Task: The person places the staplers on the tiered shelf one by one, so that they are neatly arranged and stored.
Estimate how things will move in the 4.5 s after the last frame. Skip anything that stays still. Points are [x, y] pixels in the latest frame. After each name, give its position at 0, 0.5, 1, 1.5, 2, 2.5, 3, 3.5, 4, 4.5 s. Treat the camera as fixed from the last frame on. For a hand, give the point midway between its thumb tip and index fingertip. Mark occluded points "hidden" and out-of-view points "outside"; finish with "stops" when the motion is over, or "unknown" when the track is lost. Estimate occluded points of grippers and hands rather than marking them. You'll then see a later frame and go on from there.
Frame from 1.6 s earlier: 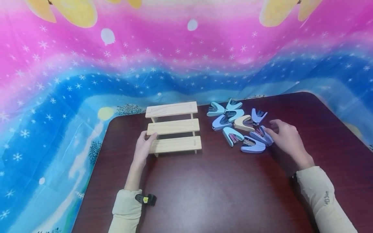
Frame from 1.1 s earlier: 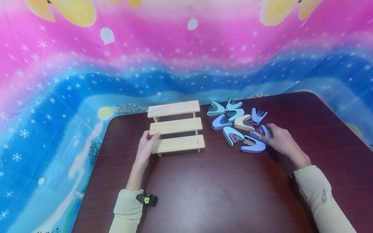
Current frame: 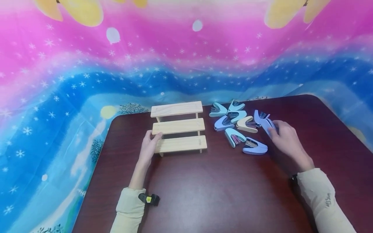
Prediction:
lavender stapler: [269, 127] [273, 116] [270, 114] [259, 110] [240, 104] [221, 102] [202, 103] [199, 102] stops
right hand: [273, 124] [278, 114] [275, 111] [264, 104] [243, 99] [226, 95] [205, 97] [200, 97] [199, 97] [203, 95]

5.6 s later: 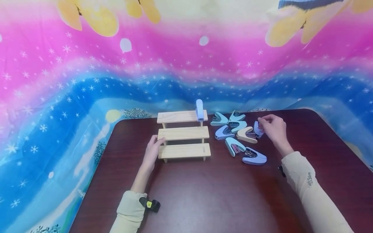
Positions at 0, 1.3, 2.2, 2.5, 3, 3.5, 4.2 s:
lavender stapler: [259, 129] [259, 130] [258, 130] [257, 130] [255, 125] [247, 112] [232, 101]
right hand: [263, 119] [267, 125] [265, 126] [264, 126] [264, 121] [255, 107] [237, 96]

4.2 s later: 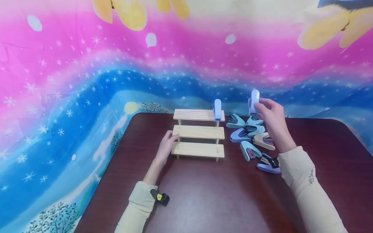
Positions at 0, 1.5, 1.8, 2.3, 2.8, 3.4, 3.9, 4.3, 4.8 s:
lavender stapler: [255, 104] [222, 98] [217, 99] [212, 99] [207, 103] [204, 105] [202, 107] [199, 108] [201, 105]
right hand: [259, 99] [226, 97] [221, 97] [216, 96] [213, 96] [208, 96] [204, 100] [204, 104] [200, 104]

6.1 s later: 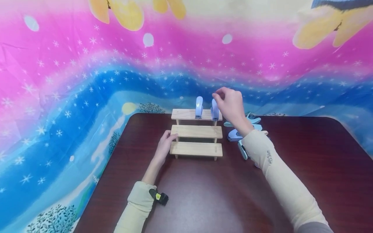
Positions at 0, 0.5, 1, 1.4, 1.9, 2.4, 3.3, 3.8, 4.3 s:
right hand: [216, 94] [235, 101] [245, 115] [243, 126] [237, 133] [234, 135] [233, 136] [232, 137] [230, 138]

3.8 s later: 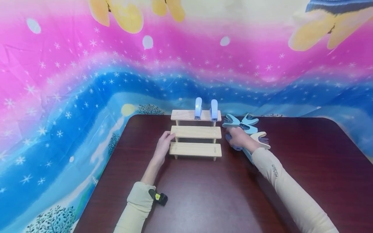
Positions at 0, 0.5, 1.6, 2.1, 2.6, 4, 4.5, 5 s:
lavender stapler: [233, 141] [231, 141] [232, 139] [234, 131] [234, 120] [228, 99] [210, 95] [193, 98]
right hand: [230, 137] [228, 138] [235, 137] [236, 128] [237, 114] [231, 93] [216, 87] [195, 90]

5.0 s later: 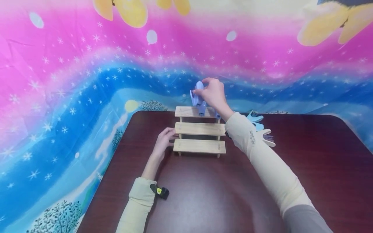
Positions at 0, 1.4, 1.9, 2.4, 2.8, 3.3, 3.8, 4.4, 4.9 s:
lavender stapler: [197, 95] [184, 104] stops
light blue stapler: [257, 127] [257, 127] [257, 127] [257, 127] [257, 127] [257, 127] [255, 130] [254, 130] [260, 117]
right hand: [199, 87] [181, 102] [202, 92] [241, 95] [256, 109] [259, 121] [254, 127] [252, 126] [257, 110]

